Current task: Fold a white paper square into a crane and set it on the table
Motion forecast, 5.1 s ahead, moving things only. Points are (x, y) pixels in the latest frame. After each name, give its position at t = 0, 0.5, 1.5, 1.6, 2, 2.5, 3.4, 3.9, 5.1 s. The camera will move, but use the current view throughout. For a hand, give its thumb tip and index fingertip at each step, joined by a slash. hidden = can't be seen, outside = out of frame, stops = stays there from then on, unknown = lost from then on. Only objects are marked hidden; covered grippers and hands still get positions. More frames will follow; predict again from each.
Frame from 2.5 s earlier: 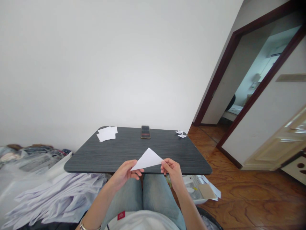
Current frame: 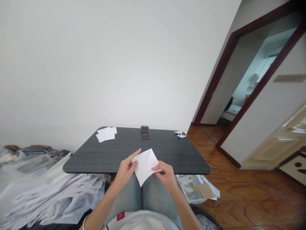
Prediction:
white paper square being folded: (145, 165) (149, 162) (150, 161) (150, 161) (146, 168) stops
left hand: (140, 161)/(140, 151) (140, 171)/(143, 164) (141, 165)/(135, 169) (142, 167)/(137, 164) (145, 174)/(147, 169) (146, 165)/(144, 168) (144, 164)/(139, 169) (145, 166)/(146, 165) (142, 165)/(137, 169)
right hand: (154, 171)/(152, 173) (156, 169)/(157, 169) (156, 164)/(157, 168) (156, 164)/(157, 169) (151, 171)/(155, 177) (155, 164)/(156, 168) (157, 162)/(156, 163) stops

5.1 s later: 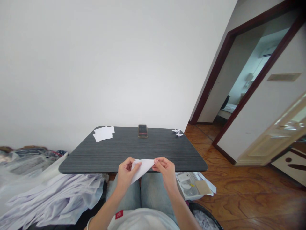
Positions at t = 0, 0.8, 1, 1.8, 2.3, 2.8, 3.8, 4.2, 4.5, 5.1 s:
white paper square being folded: (143, 167) (143, 166) (143, 166) (142, 167) (143, 167) (142, 167) (143, 166) (144, 170) (146, 159) (142, 158)
left hand: (140, 163)/(135, 168) (139, 163)/(135, 168) (140, 163)/(135, 168) (139, 162)/(133, 168) (140, 163)/(135, 168) (140, 163)/(135, 168) (142, 162)/(139, 158) (144, 165)/(145, 161) (142, 163)/(137, 150) (144, 160)/(139, 152)
right hand: (155, 160)/(154, 161) (159, 157)/(156, 159) (156, 159)/(155, 161) (159, 158)/(157, 159) (157, 159)/(156, 161) (155, 159)/(154, 163) (154, 161)/(155, 165) (150, 166)/(152, 169) (155, 160)/(155, 164) (151, 164)/(150, 169)

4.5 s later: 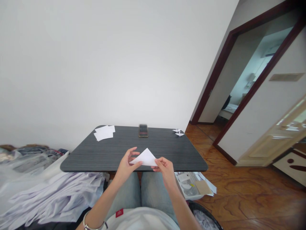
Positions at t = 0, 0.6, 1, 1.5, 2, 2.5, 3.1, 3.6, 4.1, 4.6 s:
left hand: (142, 162)/(137, 149) (144, 159)/(139, 152) (147, 163)/(143, 156) (143, 160)/(137, 156) (137, 155)/(133, 155) (136, 154)/(134, 155) (133, 153)/(136, 155) (131, 151)/(135, 153) (134, 155)/(134, 155) (132, 153)/(134, 156)
right hand: (155, 159)/(155, 163) (150, 163)/(150, 168) (150, 161)/(149, 165) stops

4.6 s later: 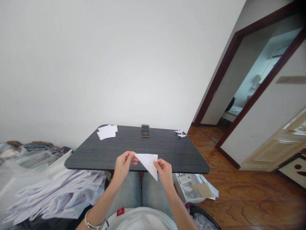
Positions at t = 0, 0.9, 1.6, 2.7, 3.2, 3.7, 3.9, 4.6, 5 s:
left hand: (135, 153)/(137, 155) (139, 157)/(138, 154) (139, 160)/(141, 167) (144, 175)/(148, 163) (144, 174)/(149, 163) (145, 175)/(149, 164) (144, 175)/(149, 164) (145, 173)/(145, 164) (145, 177)/(145, 165)
right hand: (153, 161)/(153, 166) (149, 165)/(148, 168) (152, 164)/(151, 167) (152, 159)/(150, 162) (160, 159)/(157, 157) (154, 169)/(148, 163) (154, 170)/(148, 164) (160, 165)/(155, 163) (158, 171)/(154, 165)

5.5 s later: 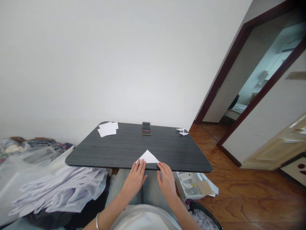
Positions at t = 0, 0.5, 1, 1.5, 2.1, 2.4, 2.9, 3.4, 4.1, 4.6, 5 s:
white paper square being folded: (147, 157) (148, 157) (147, 157) (148, 157) (148, 158) (148, 158) (148, 158) (148, 157) (148, 158) (148, 159) (149, 164)
left hand: (146, 175)/(147, 163) (146, 174)/(148, 163) (146, 174)/(149, 163) (145, 174)/(148, 162) (139, 171)/(139, 161) (142, 176)/(145, 163) (146, 175)/(149, 164) (146, 175)/(149, 164) (145, 173)/(147, 164) (140, 160)/(140, 161) (145, 163)/(145, 161)
right hand: (161, 172)/(158, 164) (153, 171)/(153, 162) (151, 174)/(153, 162) (150, 177)/(150, 161) (152, 173)/(157, 162) (151, 177)/(152, 162) (151, 178)/(150, 162) (151, 177)/(152, 162) (151, 176)/(150, 161) (155, 169)/(156, 159) (154, 164)/(154, 158)

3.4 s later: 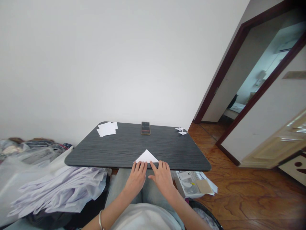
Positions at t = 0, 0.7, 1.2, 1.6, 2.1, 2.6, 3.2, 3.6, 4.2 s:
white paper square being folded: (147, 157) (147, 157) (148, 158) (148, 163) (149, 162) (149, 155) stops
left hand: (145, 174)/(148, 163) (144, 172)/(147, 163) (139, 159)/(139, 160) (144, 162)/(144, 160) (144, 168)/(146, 165) (137, 155)/(135, 151) (139, 152)/(139, 155) (136, 150)/(138, 155) (147, 158)/(148, 159)
right hand: (150, 176)/(151, 161) (150, 175)/(150, 160) (154, 168)/(155, 158) (153, 163)/(153, 157) (155, 161)/(156, 160) (155, 156)/(156, 158) (155, 158)/(157, 156) (153, 158)/(154, 162) (148, 162)/(147, 163)

